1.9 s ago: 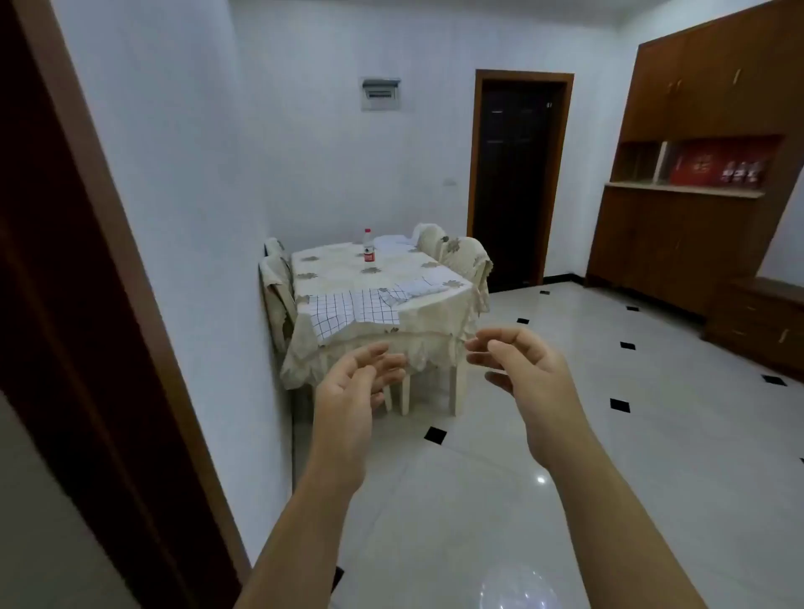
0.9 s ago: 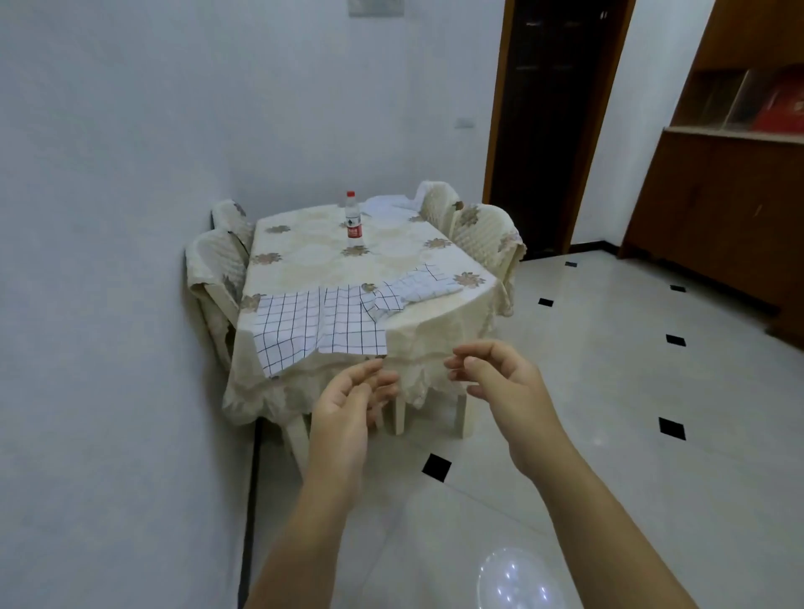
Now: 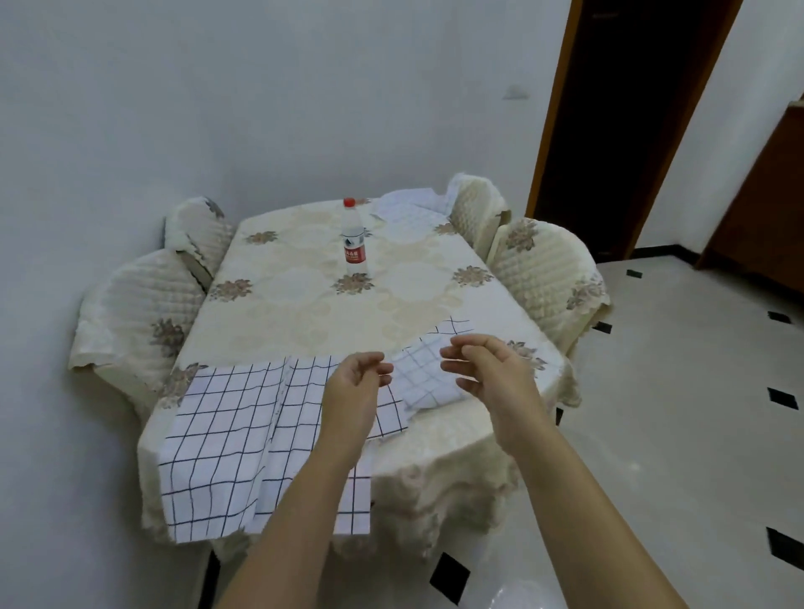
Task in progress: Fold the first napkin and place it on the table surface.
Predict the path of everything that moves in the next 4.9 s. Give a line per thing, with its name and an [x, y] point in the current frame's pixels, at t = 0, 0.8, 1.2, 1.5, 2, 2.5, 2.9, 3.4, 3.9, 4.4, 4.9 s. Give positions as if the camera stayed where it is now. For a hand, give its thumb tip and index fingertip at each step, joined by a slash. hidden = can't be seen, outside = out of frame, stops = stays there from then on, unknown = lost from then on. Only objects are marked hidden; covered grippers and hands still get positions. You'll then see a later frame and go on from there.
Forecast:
white grid-pattern napkin: [425, 374] [425, 374] [430, 363] [439, 332] [420, 302] [418, 267] [413, 224] [413, 194] [434, 193] [440, 215] [449, 267]
left hand: [370, 375]/[386, 360] [401, 377]/[395, 374] [399, 334]/[398, 340] [402, 311]/[409, 306] [374, 247]/[380, 244] [334, 191]/[333, 200] [315, 117]/[317, 121] [298, 90]/[305, 89] [310, 86]/[317, 80] [332, 115]/[331, 113] [354, 190]/[355, 197]
right hand: [463, 354]/[449, 346] [439, 325]/[428, 320] [421, 321]/[415, 316] [416, 312]/[404, 289] [446, 243]/[446, 242] [485, 186]/[499, 188] [494, 114]/[499, 118] [507, 96]/[506, 96] [534, 76]/[532, 78] [528, 93]/[528, 95] [503, 158]/[508, 162]

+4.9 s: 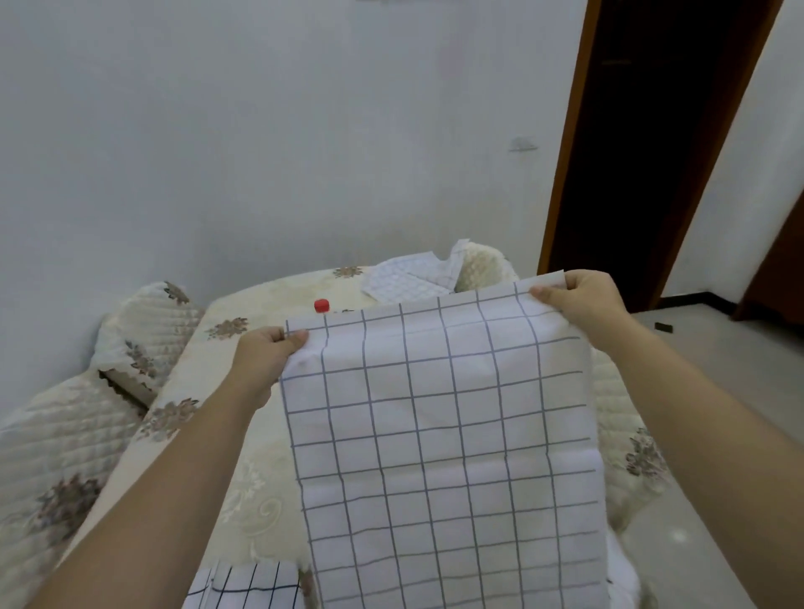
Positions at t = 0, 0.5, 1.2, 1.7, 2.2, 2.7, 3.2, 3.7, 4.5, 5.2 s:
white grid-pattern napkin: [450, 458] [460, 444] [458, 506] [455, 525] stops
left hand: [304, 332]/[304, 348] [326, 351]/[325, 359] [340, 481]/[341, 486] [339, 591]/[353, 581] [345, 600]/outside outside/[337, 607] [409, 490]/[409, 466] [421, 481]/[416, 476] [405, 478]/[395, 469] [364, 515]/[344, 507]
right hand: [527, 285]/[534, 289] [501, 311]/[508, 320] [521, 438]/[523, 433] [560, 526]/[550, 515] [583, 532]/[568, 524] [572, 535]/[571, 520] [458, 499]/[452, 489] [430, 484]/[428, 478] [478, 458]/[481, 446] [498, 460]/[501, 444]

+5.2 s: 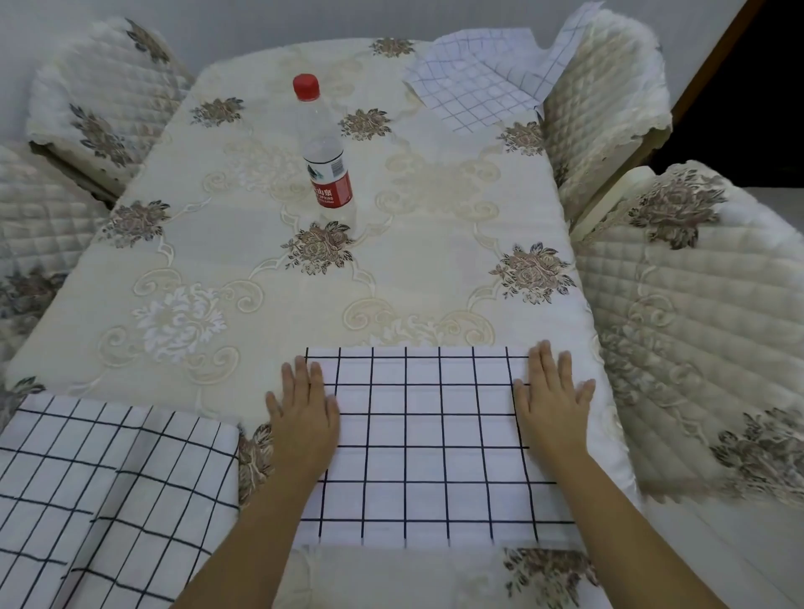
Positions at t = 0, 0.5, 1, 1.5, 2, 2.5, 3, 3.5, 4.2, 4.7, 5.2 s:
white grid-pattern napkin: [430, 442] [430, 442] [430, 442] [430, 442] [430, 442] [430, 442] [430, 442] [430, 442] [465, 421] [578, 246] [484, 355]
left hand: [330, 396]/[314, 375] [376, 434]/[371, 399] [374, 455]/[372, 435] [334, 490]/[329, 448] [416, 495]/[407, 461] [329, 484]/[326, 441] [388, 427]/[372, 412] [437, 413]/[444, 391] [465, 330]/[474, 322] [515, 163]/[553, 174] [407, 399]/[421, 381]
right hand: [519, 378]/[532, 352] [469, 423]/[475, 387] [471, 438]/[479, 408] [526, 469]/[537, 418] [435, 490]/[437, 455] [532, 472]/[541, 425] [516, 410]/[523, 376] [515, 358]/[513, 334] [513, 338]/[520, 341] [527, 247]/[535, 244] [420, 430]/[421, 445]

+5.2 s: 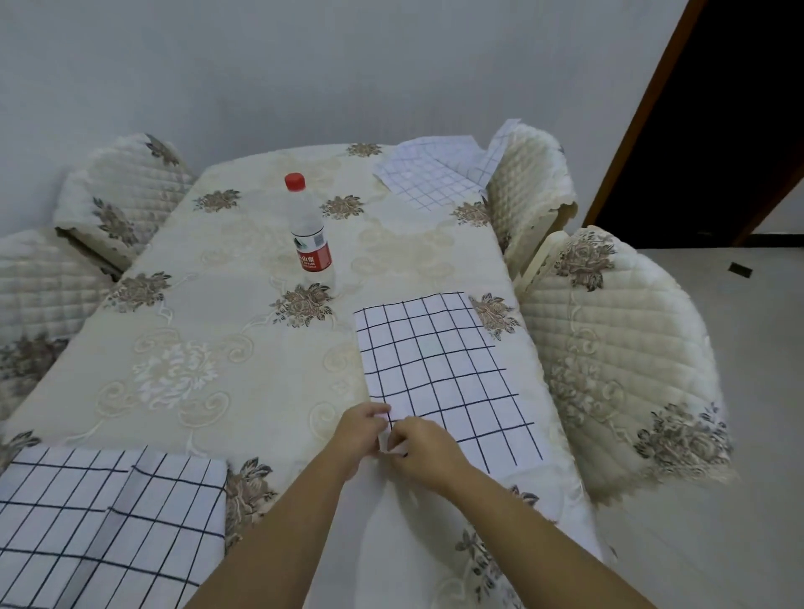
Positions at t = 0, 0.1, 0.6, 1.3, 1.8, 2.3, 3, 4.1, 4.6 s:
white grid-pattern napkin: [442, 379] [436, 379] [415, 398] stops
left hand: [380, 425]/[392, 410] [370, 436]/[389, 416] [340, 425]/[355, 401] [378, 437]/[370, 409] [369, 408]/[364, 390] [353, 361]/[347, 345] [348, 331]/[343, 315] [387, 448]/[385, 416] [347, 491]/[345, 457]
right hand: [391, 447]/[391, 457] [391, 461]/[386, 464] [391, 436]/[385, 440] [401, 440]/[403, 416] [422, 399]/[426, 382] [436, 345]/[440, 324] [431, 322]/[437, 303] [412, 445]/[417, 421] [481, 449]/[487, 419]

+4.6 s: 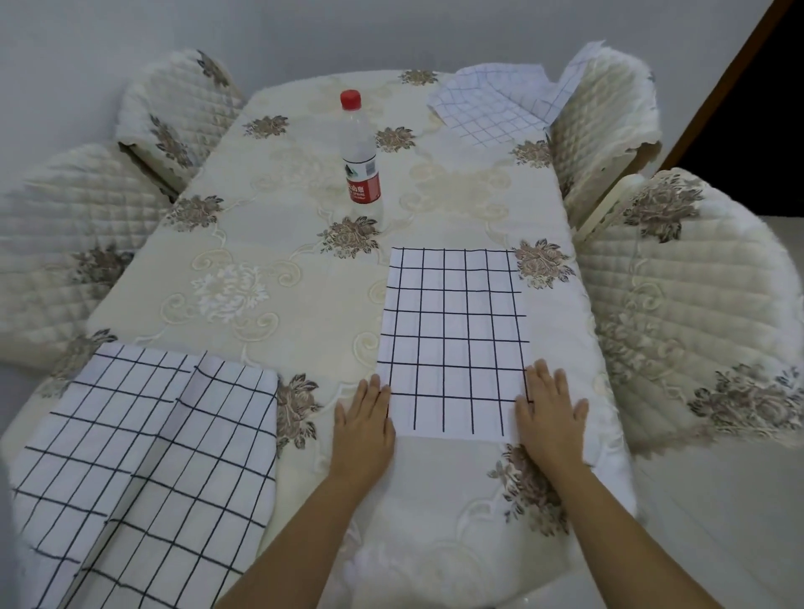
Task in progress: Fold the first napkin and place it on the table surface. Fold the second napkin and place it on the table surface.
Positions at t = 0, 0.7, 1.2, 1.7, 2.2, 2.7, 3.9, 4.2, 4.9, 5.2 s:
white grid-pattern napkin: [144, 471] [144, 471] [205, 471] [192, 475] [208, 399] [216, 339] [214, 333] [202, 355] stops
left hand: [388, 412]/[387, 382] [185, 487]/[184, 458] [94, 512]/[106, 515] [77, 471]/[103, 466] [32, 383]/[56, 377] [32, 297]/[50, 294] [123, 372]/[129, 378] [136, 393]/[136, 403] [145, 342]/[165, 333] [197, 356]/[220, 339]
right hand: [522, 390]/[530, 363] [270, 449]/[262, 426] [147, 500]/[149, 466] [144, 461]/[141, 395] [240, 346]/[249, 332] [268, 272]/[276, 272] [285, 393]/[281, 394] [270, 399]/[271, 408] [283, 395]/[328, 369] [223, 365]/[246, 341]

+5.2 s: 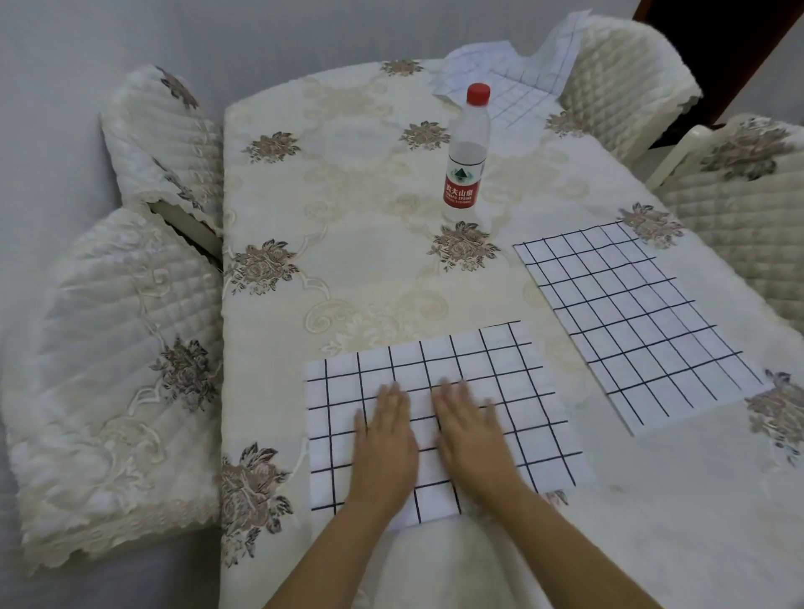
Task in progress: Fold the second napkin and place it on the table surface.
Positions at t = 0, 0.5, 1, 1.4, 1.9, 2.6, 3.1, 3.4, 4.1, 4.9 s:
white grid-pattern napkin: [433, 421] [433, 421] [433, 421] [433, 421] [433, 421] [433, 421] [433, 421] [434, 416] [320, 326] [402, 409]
left hand: [405, 433]/[401, 403] [349, 378]/[336, 355] [364, 379]/[355, 352] [301, 395]/[274, 376] [334, 443]/[323, 408] [372, 511]/[363, 468] [399, 492]/[406, 472] [411, 497]/[414, 486] [308, 385]/[290, 335] [359, 423]/[350, 406]
right hand: [439, 430]/[439, 393] [508, 359]/[515, 325] [447, 360]/[448, 328] [511, 360]/[522, 334] [525, 412]/[531, 372] [537, 470]/[549, 420] [454, 508]/[433, 475] [458, 506]/[449, 493] [364, 277]/[359, 284] [458, 364]/[476, 371]

